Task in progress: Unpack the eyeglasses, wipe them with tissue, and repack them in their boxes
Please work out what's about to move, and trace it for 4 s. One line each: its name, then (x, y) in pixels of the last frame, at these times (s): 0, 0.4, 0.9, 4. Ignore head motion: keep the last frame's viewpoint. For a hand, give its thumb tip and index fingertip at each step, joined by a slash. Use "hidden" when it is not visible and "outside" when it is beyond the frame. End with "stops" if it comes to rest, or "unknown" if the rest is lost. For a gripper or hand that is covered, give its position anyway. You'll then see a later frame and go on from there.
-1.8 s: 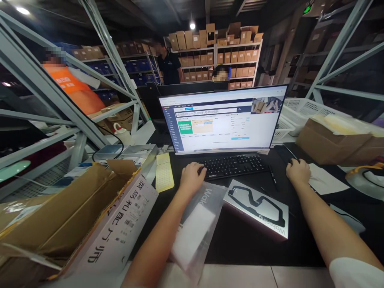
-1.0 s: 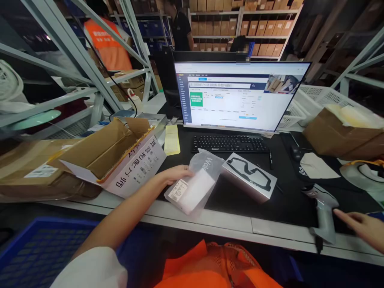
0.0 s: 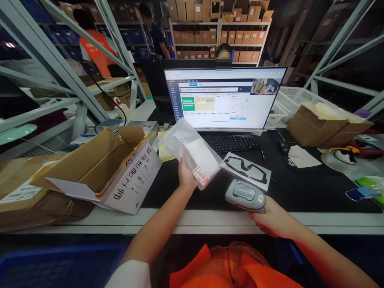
frosted plastic bag with white contents: (192, 154) (208, 164) (221, 179) (356, 112)
grey barcode scanner: (246, 197) (300, 185) (300, 180) (300, 180)
silver box sleeve printed with glasses: (246, 170) (246, 170) (246, 170) (243, 178)
left hand: (182, 156)/(184, 150) (194, 156)/(203, 156) (206, 164)/(215, 164) (219, 181)/(217, 163)
right hand: (248, 219)/(239, 207) (293, 179)/(294, 185) (262, 186)/(258, 188) (253, 198)/(260, 176)

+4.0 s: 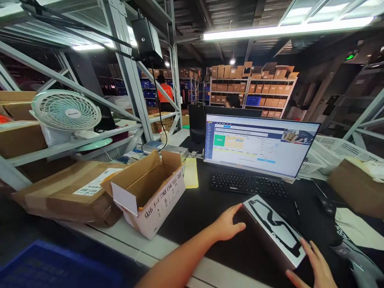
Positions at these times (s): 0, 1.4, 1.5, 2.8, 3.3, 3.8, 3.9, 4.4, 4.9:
silver box sleeve printed with glasses: (273, 232) (246, 205) (249, 208) (245, 196) (242, 197) (226, 178) (227, 179) (232, 195) (240, 208)
thin black knife: hidden (300, 232) (300, 232) (300, 232) (298, 229) (296, 226) (302, 221) (317, 229) (291, 240)
left hand: (244, 226)/(242, 203) (245, 219)/(232, 174) (253, 225)/(249, 176) (226, 179)/(225, 171) (219, 189)/(225, 187) (207, 179)/(214, 177) (208, 180)/(215, 179) (213, 184)/(219, 185) (221, 192)/(224, 187)
right hand: (288, 268)/(297, 237) (270, 203)/(255, 204) (268, 204)/(254, 206) (275, 205)/(267, 193) (277, 203)/(269, 194) (305, 239)/(307, 239) (304, 235)/(307, 238) (324, 240)/(309, 231) (305, 257)/(289, 238)

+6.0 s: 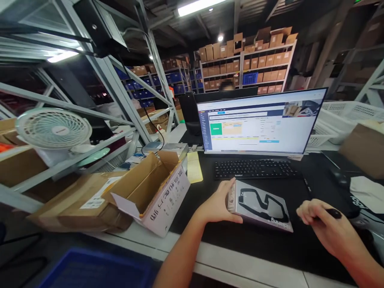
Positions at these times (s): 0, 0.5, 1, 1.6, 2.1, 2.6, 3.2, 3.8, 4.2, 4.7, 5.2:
silver box sleeve printed with glasses: (261, 206) (248, 199) (233, 189) (275, 183) (276, 184) (258, 186) (224, 194) (213, 197) (204, 203) (203, 191) (203, 188)
thin black knife: (324, 213) (313, 203) (313, 205) (334, 208) (318, 210) (331, 176) (322, 192) stops
silver inner box tray: hidden (284, 211) (285, 212) (314, 225) (321, 231) (308, 229) (266, 210) (282, 220) (280, 218) (280, 218) (276, 211)
black zippered glasses case: hidden hidden hidden hidden hidden hidden (267, 207) (279, 214) (278, 213) (278, 212) (271, 202)
left hand: (243, 229)/(234, 179) (234, 207)/(224, 171) (216, 195)/(212, 161) (281, 191)/(280, 148) (279, 194)/(278, 150) (253, 197)/(252, 153) (198, 225)/(189, 155) (213, 176)/(210, 175) (205, 206)/(198, 181) (206, 194)/(189, 182) (258, 225)/(253, 210)
right hand: (313, 204)/(316, 221) (300, 190)/(315, 212) (337, 184)/(322, 199) (350, 231)/(351, 219) (352, 230)/(336, 231) (326, 188)/(330, 183) (263, 229)/(259, 186) (287, 232)/(275, 200) (285, 230)/(274, 201) (281, 227)/(274, 200) (272, 212)/(271, 189)

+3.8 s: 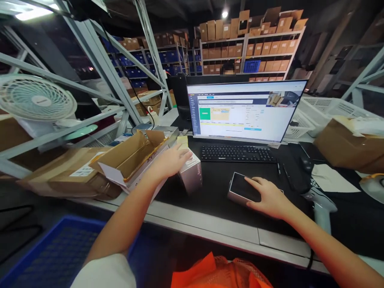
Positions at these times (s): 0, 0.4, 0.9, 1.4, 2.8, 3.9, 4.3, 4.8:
silver box sleeve printed with glasses: (191, 170) (182, 175) (184, 167) stops
silver inner box tray: (247, 192) (246, 191) (247, 191) (246, 186) (271, 190) (240, 176) (234, 177) (236, 176)
black zippered glasses case: (246, 187) (245, 187) (246, 186) (242, 179) (269, 186) (238, 173) (232, 169) (241, 170)
left hand: (191, 152)/(190, 153) (183, 177)/(178, 157) (186, 169)/(171, 157) (224, 192)/(221, 181) (249, 226)/(259, 205) (230, 178)/(227, 166) (230, 179)/(225, 162) (234, 182)/(229, 165)
right hand: (249, 201)/(245, 177) (248, 200)/(245, 178) (245, 197)/(245, 177) (241, 187)/(244, 169) (272, 171)/(272, 170) (252, 179)/(251, 179) (242, 173)/(234, 164) (247, 169)/(249, 152)

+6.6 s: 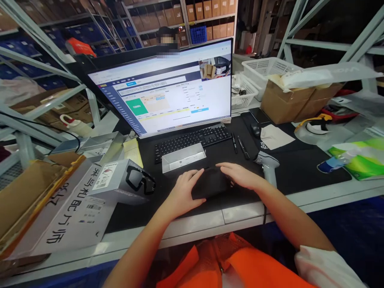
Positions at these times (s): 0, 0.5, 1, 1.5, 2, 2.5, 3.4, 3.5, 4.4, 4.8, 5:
black zippered glasses case: (211, 183) (212, 182) (195, 190) (182, 200) (191, 201) (188, 192) (195, 186) (195, 185) (196, 187) (196, 190) (197, 187)
grey glasses pouch with blue cord: hidden hidden hidden hidden hidden hidden (190, 189) (190, 189) (236, 137) (237, 141) (236, 142)
small clear plastic packet: hidden hidden hidden hidden hidden hidden hidden hidden (197, 200) (201, 196) (204, 191)
left hand: (203, 198)/(204, 170) (209, 188)/(210, 171) (183, 198)/(185, 201) (179, 191)/(176, 205) (182, 199)/(180, 207) (167, 196)/(167, 201) (191, 202)/(182, 183) (191, 201)/(182, 182) (191, 210)/(188, 198) (193, 196)/(195, 198) (200, 198)/(200, 190)
right hand: (219, 170)/(213, 168) (216, 180)/(210, 168) (205, 197)/(200, 173) (177, 215)/(177, 185) (179, 193)/(185, 195) (202, 173)/(206, 184) (208, 181)/(202, 184) (207, 183)/(203, 186) (253, 131)/(252, 129) (254, 133)/(253, 133) (252, 133)/(251, 133)

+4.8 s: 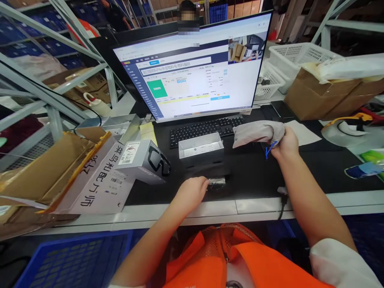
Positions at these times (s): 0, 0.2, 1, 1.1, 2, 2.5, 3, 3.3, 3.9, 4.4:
black zippered glasses case: (210, 178) (211, 175) (213, 186) (217, 185) (213, 183) stops
grey glasses pouch with blue cord: (258, 134) (257, 135) (253, 142) (254, 142) (246, 160) (252, 147) stops
small clear plastic packet: (216, 183) (219, 179) (213, 189) (212, 186) (212, 160) (235, 156) (229, 161) (229, 155) (232, 156) (232, 155)
left hand: (209, 182)/(210, 185) (215, 185)/(214, 178) (209, 185)/(216, 186) (206, 184)/(215, 184) (208, 155)/(204, 139) (232, 147)/(226, 133) (235, 155)/(228, 159) (233, 149)/(225, 155) (235, 151)/(232, 155) (236, 154)/(232, 158)
right hand: (279, 126)/(278, 126) (277, 126)/(276, 126) (269, 129)/(269, 133) (269, 129)/(269, 133) (252, 140)/(251, 140) (237, 154)/(238, 162) (232, 157)/(238, 163) (233, 155)/(234, 157) (236, 152)/(235, 157) (235, 153)/(238, 160)

